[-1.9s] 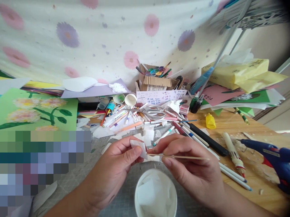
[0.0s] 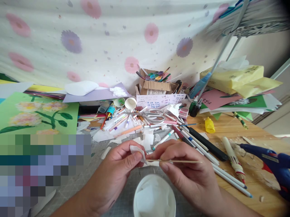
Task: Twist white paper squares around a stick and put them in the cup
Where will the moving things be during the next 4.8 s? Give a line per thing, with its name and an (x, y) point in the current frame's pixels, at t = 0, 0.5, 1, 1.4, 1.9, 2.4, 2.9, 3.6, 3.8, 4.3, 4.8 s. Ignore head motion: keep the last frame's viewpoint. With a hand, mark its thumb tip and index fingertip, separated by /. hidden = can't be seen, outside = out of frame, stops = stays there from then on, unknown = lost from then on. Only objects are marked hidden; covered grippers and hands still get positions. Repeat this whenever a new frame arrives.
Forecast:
flat wooden stick with green print: (175, 162) (173, 156) (168, 156) (169, 149) (176, 136) (182, 182) (168, 157) (174, 154) (174, 155) (173, 159) (173, 159)
white tissue paper square: (139, 154) (142, 152) (146, 155) (144, 157) (143, 149) (142, 144) (143, 160) (140, 163) (140, 165) (141, 167) (142, 167)
thin white tissue layer: hidden hidden hidden hidden (154, 149) (154, 198) stops
left hand: (145, 149)/(142, 159) (134, 141)/(132, 142) (147, 157)/(146, 161) (144, 154)/(144, 163) (141, 147)/(140, 158) (138, 141)/(136, 151) (143, 155)/(140, 169) (149, 164)/(145, 163) (150, 165)/(146, 169) (151, 168)/(145, 173) (152, 170)/(145, 172)
right hand: (159, 163)/(160, 170) (160, 158)/(160, 163) (157, 158)/(156, 162) (159, 151)/(161, 152) (172, 134)/(176, 138) (177, 191)/(184, 194) (163, 163)/(163, 160) (166, 158)/(166, 156) (167, 160)/(166, 156) (166, 166)/(163, 168) (164, 167)/(163, 169)

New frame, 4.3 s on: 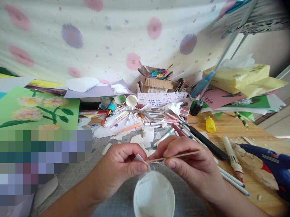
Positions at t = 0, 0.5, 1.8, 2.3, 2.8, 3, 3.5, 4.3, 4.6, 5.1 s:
flat wooden stick with green print: (174, 156) (175, 156) (174, 158) (173, 155) (170, 161) (172, 154) (180, 142) (174, 162) (170, 154) (175, 152)
white tissue paper square: (142, 163) (142, 163) (144, 167) (145, 159) (146, 153) (146, 158) (143, 159) (131, 161) (138, 159) (142, 161)
thin white tissue layer: hidden hidden hidden hidden hidden hidden (155, 163) (146, 197) stops
left hand: (151, 164)/(145, 169) (152, 166)/(145, 168) (150, 162)/(144, 166) (143, 148)/(140, 147) (146, 156)/(139, 169) (144, 156)/(141, 166) (141, 163)/(136, 170) (138, 151)/(127, 161) (139, 151)/(135, 159) (149, 158)/(142, 153)
right hand: (167, 162)/(165, 164) (165, 164)/(164, 165) (166, 164)/(165, 167) (161, 160)/(164, 164) (156, 163)/(154, 171) (159, 156)/(159, 160) (175, 143)/(177, 144) (163, 171)/(167, 173) (164, 160)/(164, 156) (168, 157)/(167, 154)

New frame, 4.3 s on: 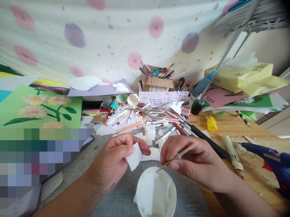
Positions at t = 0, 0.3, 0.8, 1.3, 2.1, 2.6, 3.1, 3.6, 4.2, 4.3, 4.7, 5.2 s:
flat wooden stick with green print: (176, 158) (172, 150) (177, 148) (175, 151) (174, 152) (175, 153) (176, 152) (175, 153) (174, 153) (173, 153) (173, 151) (173, 149)
white tissue paper square: (134, 157) (141, 155) (144, 157) (142, 157) (141, 158) (142, 159) (142, 159) (142, 159) (143, 159) (143, 158) (143, 156) (146, 155)
left hand: (141, 147)/(130, 156) (142, 147)/(138, 155) (151, 154)/(144, 149) (150, 157)/(147, 151) (151, 160)/(147, 153) (150, 162)/(146, 155) (150, 162)/(146, 154) (152, 162)/(146, 154) (150, 156)/(147, 153) (150, 155)/(147, 152) (146, 153)/(145, 153) (144, 149)/(145, 148)
right hand: (165, 166)/(170, 168) (166, 155)/(167, 152) (170, 153)/(170, 149) (168, 157)/(168, 155) (167, 157)/(166, 158) (168, 158)/(166, 159) (168, 159)/(166, 159) (166, 159)/(165, 160) (161, 158)/(165, 162) (160, 157)/(163, 161) (160, 156)/(163, 160) (161, 153)/(164, 155)

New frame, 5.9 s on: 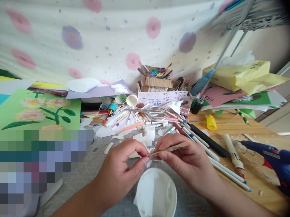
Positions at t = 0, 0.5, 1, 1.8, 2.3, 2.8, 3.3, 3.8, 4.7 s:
flat wooden stick with green print: (169, 149) (178, 150) (179, 169) (160, 147) (168, 137) (168, 139) (167, 140) (168, 141) (168, 142)
white tissue paper square: (149, 159) (148, 158) (157, 189) stops
white tissue paper square: hidden hidden hidden (146, 152) (151, 151) (149, 152) (148, 152) (146, 155) (148, 159)
left hand: (145, 155)/(147, 161) (138, 141)/(136, 148) (144, 158)/(142, 165) (139, 139)/(138, 150) (146, 151)/(145, 145) (151, 152)/(148, 149) (149, 150)/(147, 150) (146, 151)/(147, 151) (147, 149)/(145, 157)
right hand: (157, 153)/(159, 157) (172, 154)/(173, 154) (171, 179)/(176, 182) (156, 154)/(156, 159) (163, 138)/(163, 140) (164, 140)/(163, 141) (163, 142)/(163, 143) (163, 142)/(163, 144) (164, 144)/(162, 145)

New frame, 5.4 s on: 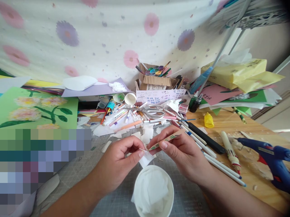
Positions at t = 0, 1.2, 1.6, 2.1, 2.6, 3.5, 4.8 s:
flat wooden stick with green print: (165, 140) (166, 140) (165, 140) (165, 141) (165, 142) (166, 142) (183, 123)
white tissue paper square: (145, 157) (145, 156) (146, 152) (146, 153) (146, 154) (145, 155) (145, 151)
left hand: (145, 149)/(143, 157) (143, 149)/(144, 151) (143, 148)/(143, 148) (145, 147)/(142, 157) (145, 149)/(142, 159) (140, 147)/(135, 159) (140, 152)/(136, 159)
right hand: (161, 142)/(159, 144) (159, 143)/(158, 144) (161, 143)/(161, 143) (162, 145)/(160, 145) (160, 145)/(157, 147) (160, 144)/(160, 145) (179, 124)/(179, 126)

